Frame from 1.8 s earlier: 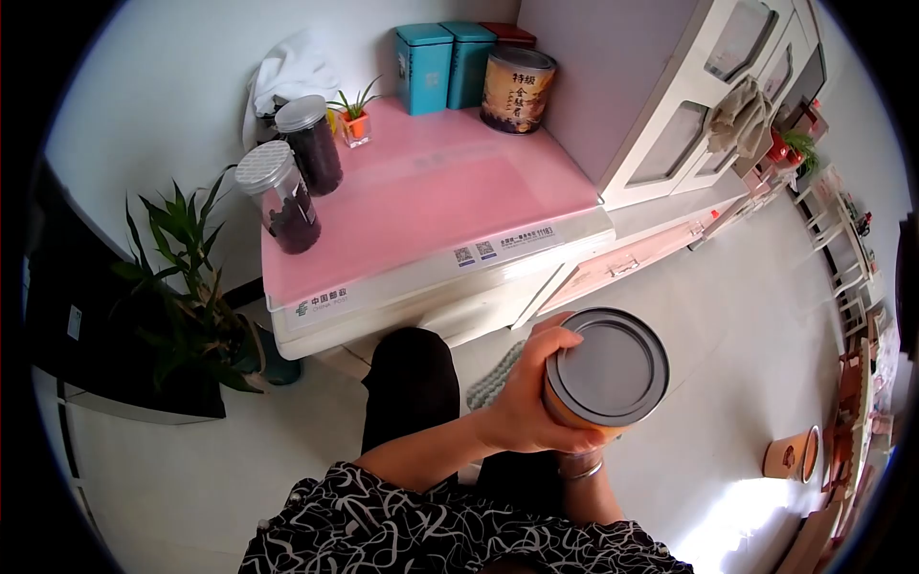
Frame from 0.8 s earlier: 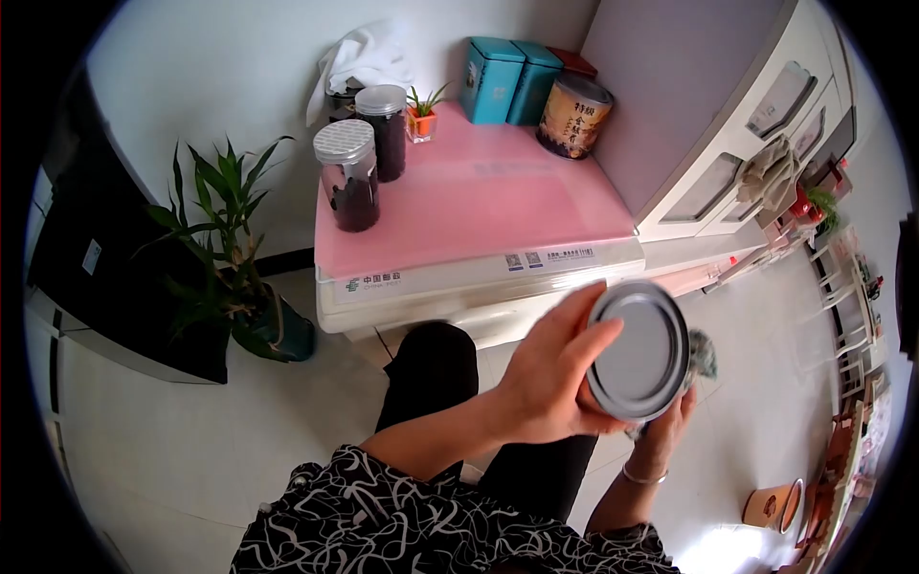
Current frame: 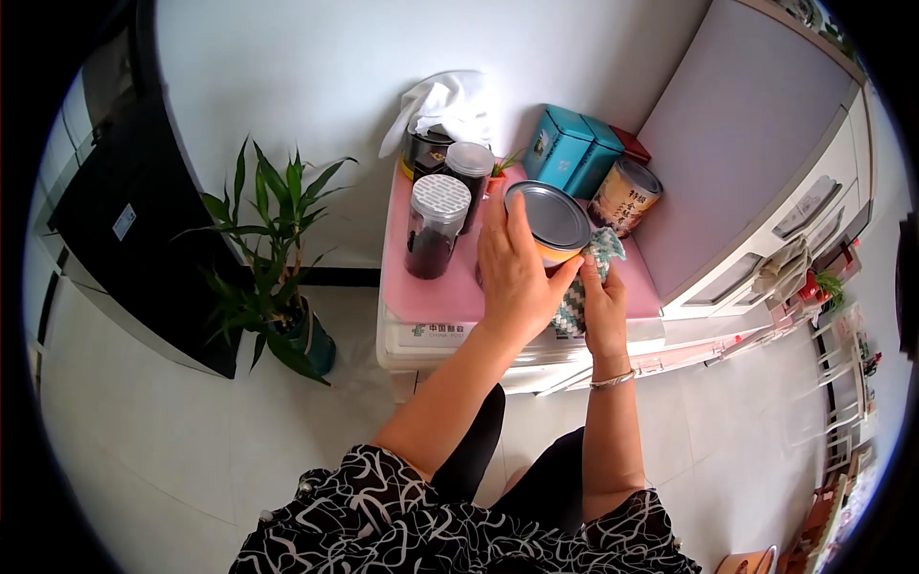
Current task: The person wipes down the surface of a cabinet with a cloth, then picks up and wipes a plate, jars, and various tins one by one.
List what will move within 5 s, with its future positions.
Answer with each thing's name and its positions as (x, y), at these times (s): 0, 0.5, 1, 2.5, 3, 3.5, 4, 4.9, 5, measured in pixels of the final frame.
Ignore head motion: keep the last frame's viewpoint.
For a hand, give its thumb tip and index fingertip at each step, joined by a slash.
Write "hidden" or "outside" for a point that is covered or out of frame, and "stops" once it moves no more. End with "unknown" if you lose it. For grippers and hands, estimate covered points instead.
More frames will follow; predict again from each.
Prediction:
orange striped can with gray lid: (543, 238) (506, 239) stops
beige tea can with Chinese lettering: (625, 197) (625, 197) (625, 197) (603, 284) (592, 295) (612, 288) (632, 417) (650, 445) (652, 463)
green and white knitted cloth: (584, 283) (563, 283) (563, 287) (664, 352) (631, 253) (702, 277) (701, 381) (651, 490) (575, 432)
left hand: (571, 255)/(521, 193) (459, 250)/(401, 202) (421, 238)/(398, 188) (641, 325)/(623, 244) (641, 315)/(618, 247) (641, 320)/(623, 253) (644, 453)/(654, 363) (650, 485)/(667, 422) (644, 498)/(673, 433)
right hand: (590, 256)/(577, 258) (576, 252)/(561, 256) (574, 257)/(560, 258) (664, 326)/(673, 290) (649, 254)/(646, 248) (737, 283)/(719, 269) (692, 411)/(686, 377) (650, 479)/(654, 461) (646, 470)/(639, 452)

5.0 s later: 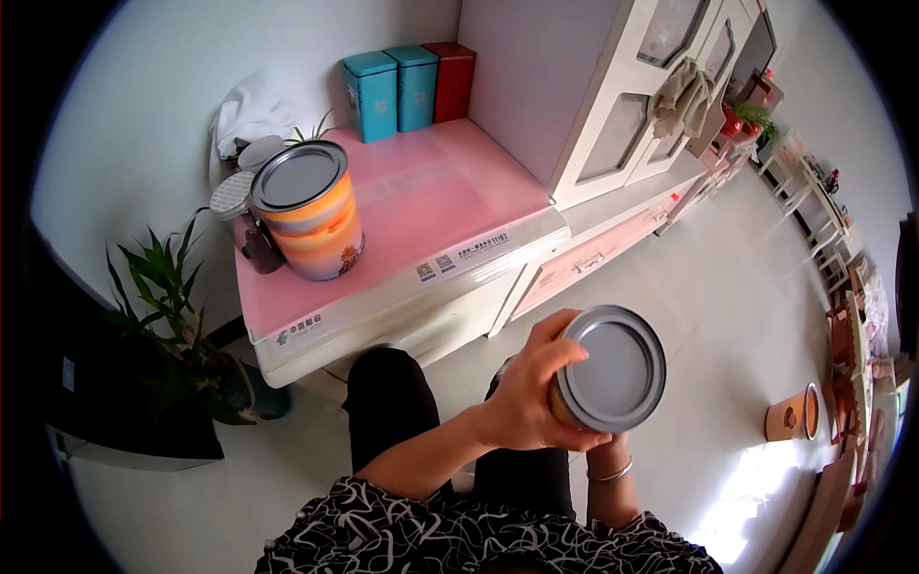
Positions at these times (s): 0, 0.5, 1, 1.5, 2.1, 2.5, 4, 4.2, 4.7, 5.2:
beige tea can with Chinese lettering: (607, 372) (588, 355) (571, 356) (590, 389) (563, 387) (562, 372) (545, 366) (542, 359) (538, 364) (558, 362)
green and white knitted cloth: (505, 369) (561, 364) (627, 355) (610, 377) (560, 357) (583, 339) (584, 378) (586, 371) (583, 364) (600, 339)
left hand: (599, 427)/(583, 341) (580, 424)/(565, 337) (562, 412)/(540, 334) (568, 437)/(593, 355) (540, 388)/(549, 339) (540, 378)/(552, 335) (503, 356)/(530, 319) (500, 355)/(521, 313) (495, 373)/(510, 316) (534, 388)/(515, 319)
right hand: (607, 380)/(591, 362) (589, 372)/(571, 363) (598, 390)/(604, 354) (603, 377)/(608, 353) (561, 356)/(571, 335) (578, 338)/(586, 330) (585, 354)/(560, 360) (593, 352)/(567, 350) (595, 362)/(569, 359) (600, 371)/(569, 364)

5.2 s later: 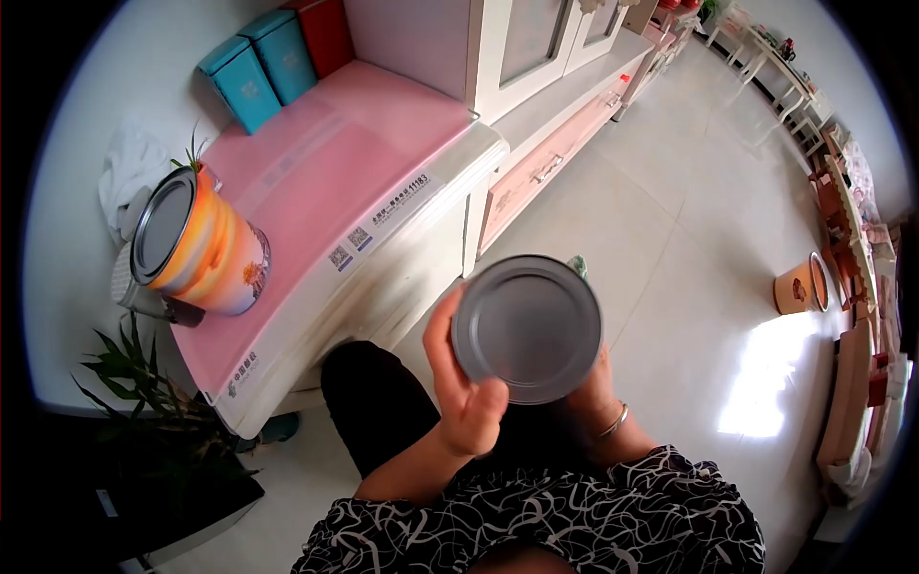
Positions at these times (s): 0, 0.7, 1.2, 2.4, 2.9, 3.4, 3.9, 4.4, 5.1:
beige tea can with Chinese lettering: (526, 330) (564, 330) (544, 320) (557, 327) (555, 327) (540, 324) (576, 353) (550, 355) (468, 335)
green and white knitted cloth: (579, 268) (515, 383) (607, 357) (571, 300) (572, 301) (575, 317) (632, 309) (597, 353) (532, 421)
left hand: (497, 383)/(453, 289) (562, 412)/(534, 305) (577, 376)/(513, 328) (574, 370)/(548, 329) (569, 379)/(550, 331) (568, 366)/(547, 319) (577, 404)/(535, 329) (547, 435)/(500, 351) (488, 424)/(362, 390)
right hand: (588, 309)/(549, 306) (601, 308)/(575, 310) (603, 303)/(562, 298) (574, 284)/(576, 259) (602, 331)/(595, 300) (602, 369)/(594, 354) (613, 349)/(615, 299) (569, 349)/(555, 320) (538, 363)/(530, 327)

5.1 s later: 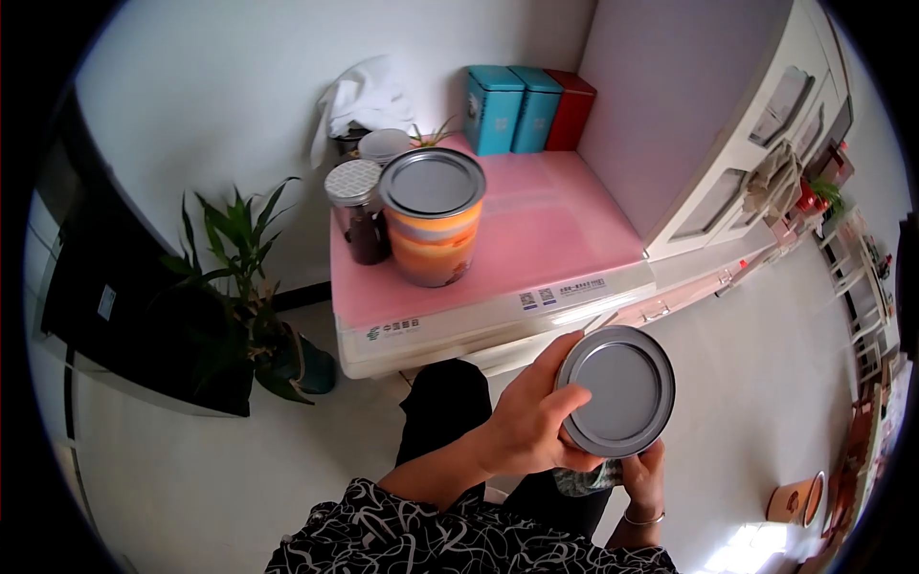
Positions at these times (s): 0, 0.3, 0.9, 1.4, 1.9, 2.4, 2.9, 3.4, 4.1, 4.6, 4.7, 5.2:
beige tea can with Chinese lettering: (615, 392) (581, 381) (398, 312) (357, 268) stops
green and white knitted cloth: (589, 478) (571, 470) (519, 423) (517, 417) (535, 397) (575, 202) (517, 171) (509, 165) (662, 335) (696, 314) (673, 315) (674, 363)
teal rectangular tin: (492, 109) (492, 109) (492, 109) (492, 109) (492, 109) (492, 109) (485, 110) (491, 116) (623, 294) (636, 340) (627, 354) (637, 332)
left hand: (600, 450)/(589, 386) (566, 447)/(541, 385) (439, 375)/(317, 339) (393, 308)/(313, 264) (400, 318)/(285, 248) (590, 256)/(580, 222) (559, 235)/(552, 213) (550, 237)/(546, 217) (620, 317)/(594, 226) (626, 379)/(639, 287) (627, 394)/(641, 302) (647, 363)/(621, 275)
right hand: (617, 438)/(621, 414) (614, 428)/(605, 400) (555, 404)/(538, 400) (529, 404)/(518, 397) (549, 380)/(538, 372) (555, 116)/(565, 116) (472, 93)/(510, 79) (485, 93)/(520, 81) (665, 280)/(667, 234) (710, 331)/(714, 316) (668, 348)/(680, 311) (665, 366)/(682, 350)

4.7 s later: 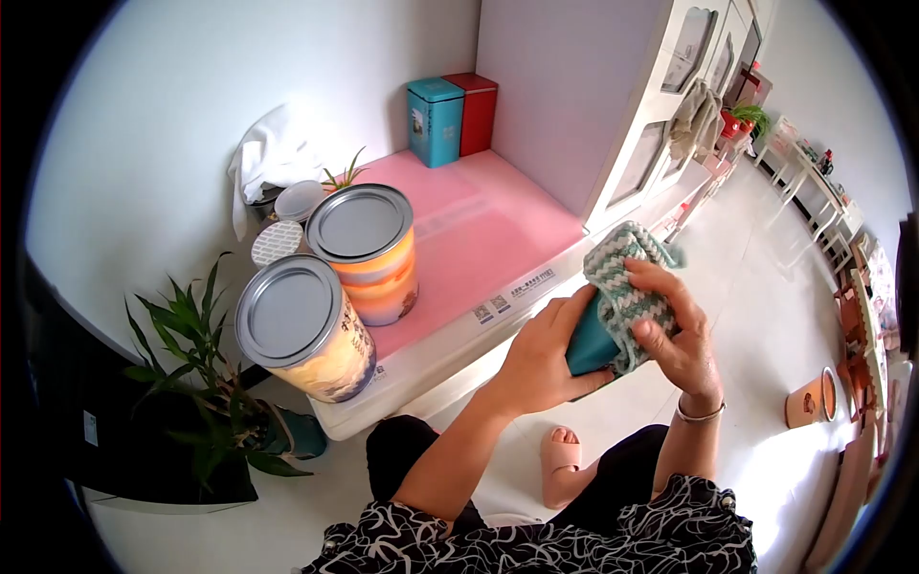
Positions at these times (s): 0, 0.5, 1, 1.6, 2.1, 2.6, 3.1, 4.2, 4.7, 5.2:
green and white knitted cloth: (630, 291) (645, 329) (668, 327) (662, 338) (645, 336) (638, 337) (651, 337) (635, 369) (558, 452) (599, 396)
teal rectangular tin: (596, 336) (611, 309) (624, 356) (618, 366) (602, 358) (591, 381) (615, 376) (602, 364) (626, 382) (586, 345)
left hand: (607, 377)/(594, 285) (618, 341)/(566, 264) (633, 383)/(595, 311) (626, 390)/(590, 321) (610, 379)/(581, 310) (597, 410)/(604, 338) (613, 409)/(602, 330) (610, 415)/(575, 328) (613, 434)/(603, 340) (605, 396)/(550, 320)
right hand: (635, 325)/(635, 284) (637, 336)/(649, 314) (667, 329)/(670, 313) (672, 327)/(657, 314) (644, 340)/(652, 308) (621, 372)/(630, 332) (660, 325)/(626, 329) (637, 335)/(599, 331) (607, 362)/(575, 360) (605, 348)/(576, 347)

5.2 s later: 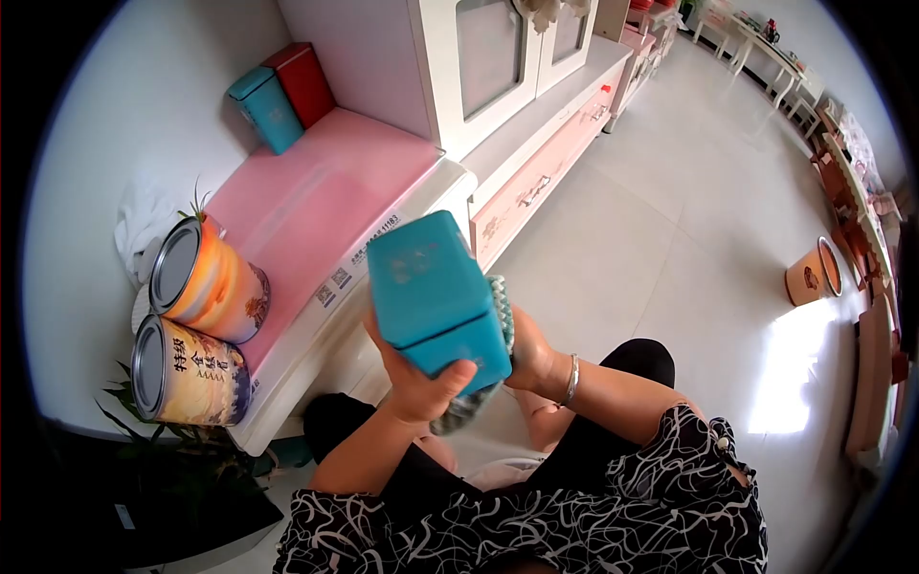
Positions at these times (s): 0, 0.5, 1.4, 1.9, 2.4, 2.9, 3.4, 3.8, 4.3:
green and white knitted cloth: (492, 352) (481, 312) (519, 285) (502, 257) (531, 282) (519, 283) (524, 259) (534, 264) (495, 313)
teal rectangular tin: (435, 301) (404, 281) (434, 301) (468, 341) (521, 346) (522, 357) (454, 300) (463, 298) (433, 284)
left hand: (468, 364)/(384, 283) (442, 326)/(346, 271) (403, 302)/(418, 271) (467, 329)/(437, 272) (520, 369)/(494, 285) (525, 373)/(501, 299) (459, 326)/(391, 275) (476, 335)/(405, 279) (442, 317)/(362, 265)
right hand: (483, 290)/(448, 298) (490, 304)/(475, 280) (483, 359)/(506, 265) (486, 335)/(479, 294) (533, 268)/(507, 266) (524, 292)/(510, 268) (541, 276)/(514, 252) (518, 290)/(548, 226) (489, 322)/(478, 259)

